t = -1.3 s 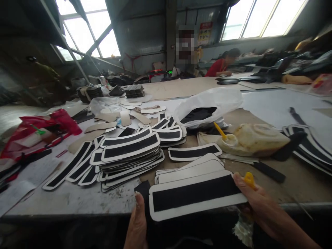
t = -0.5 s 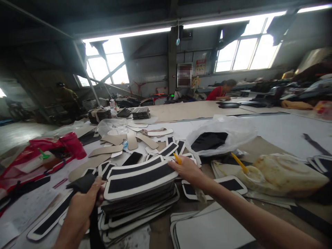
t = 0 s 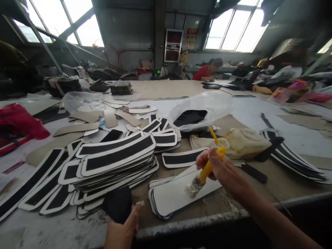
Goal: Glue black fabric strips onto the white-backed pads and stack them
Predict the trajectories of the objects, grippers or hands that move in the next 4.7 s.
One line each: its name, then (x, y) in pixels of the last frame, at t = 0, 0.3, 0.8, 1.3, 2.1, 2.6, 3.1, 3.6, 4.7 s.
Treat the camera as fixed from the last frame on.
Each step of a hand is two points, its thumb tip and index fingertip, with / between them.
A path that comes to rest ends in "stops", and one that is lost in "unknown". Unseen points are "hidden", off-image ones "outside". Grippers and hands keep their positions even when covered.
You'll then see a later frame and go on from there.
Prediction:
yellow-handled glue brush: (206, 172) (186, 187) (219, 176) (230, 180) (216, 207) (198, 244) (232, 190) (162, 192) (206, 179)
bunch of black fabric strips: (118, 204) (138, 200) (136, 200) (134, 201) (122, 223) outside (135, 221) (132, 203) (130, 205)
black fabric strip: hidden hidden hidden hidden hidden (168, 231) (222, 201) (167, 200) (180, 193)
left hand: (146, 201)/(141, 216) (158, 198)/(155, 209) unknown
right hand: (211, 148)/(198, 163) (189, 172)/(187, 182) (213, 171)/(216, 175) (215, 174)/(217, 179) (199, 200)/(200, 213) (174, 220)/(182, 227) (206, 188)/(216, 199) (161, 194)/(161, 194) (200, 179)/(202, 180)

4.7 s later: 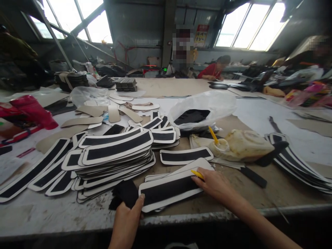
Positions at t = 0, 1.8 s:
yellow-handled glue brush: (201, 177) (226, 185)
right hand: (195, 176)/(197, 178) (205, 173)/(215, 181)

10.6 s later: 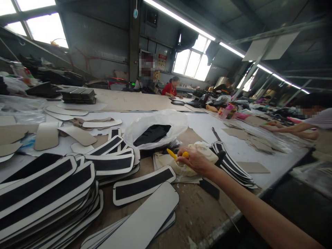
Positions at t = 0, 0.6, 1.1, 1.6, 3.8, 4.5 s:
yellow-handled glue brush: (184, 156) (184, 166) (219, 171) outside (181, 190) (186, 211)
right hand: (177, 157)/(179, 159) (180, 169)/(180, 171) (210, 165)/(210, 168) (130, 233)/(131, 242) (177, 191)/(177, 194) (174, 216)/(182, 222)

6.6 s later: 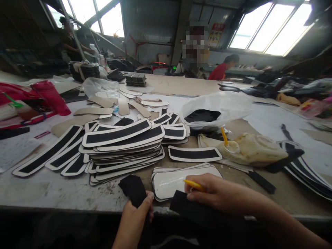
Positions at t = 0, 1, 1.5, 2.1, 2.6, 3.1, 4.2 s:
yellow-handled glue brush: (196, 185) (171, 176) (220, 168) (212, 167) (214, 166) stops
bunch of black fabric strips: (134, 190) (139, 177) (140, 178) (141, 176) (142, 175) stops
black fabric strip: (200, 212) (188, 192) (189, 181) (186, 180) (190, 179) (189, 180) (188, 180)
left hand: (153, 189)/(151, 192) (158, 182)/(156, 188) (159, 182)/(154, 193) (160, 180)/(154, 185) (160, 181)/(155, 184) (160, 179)/(154, 182) (162, 180)/(155, 189)
right hand: (190, 192)/(195, 197) (176, 187)/(175, 184) (214, 173)/(216, 175) (210, 171)/(211, 172) (212, 171)/(214, 174) (215, 171)/(216, 170) (215, 169)/(216, 166)

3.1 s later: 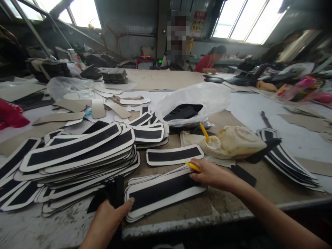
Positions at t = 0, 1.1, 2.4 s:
yellow-handled glue brush: (195, 167) (196, 169) (222, 184)
bunch of black fabric strips: (109, 194) (109, 193) (94, 206)
left hand: (131, 196)/(126, 199) (133, 196)/(126, 209) (111, 211)/(113, 216)
right hand: (194, 175)/(194, 173) (195, 172)/(196, 168) (199, 175)/(211, 180)

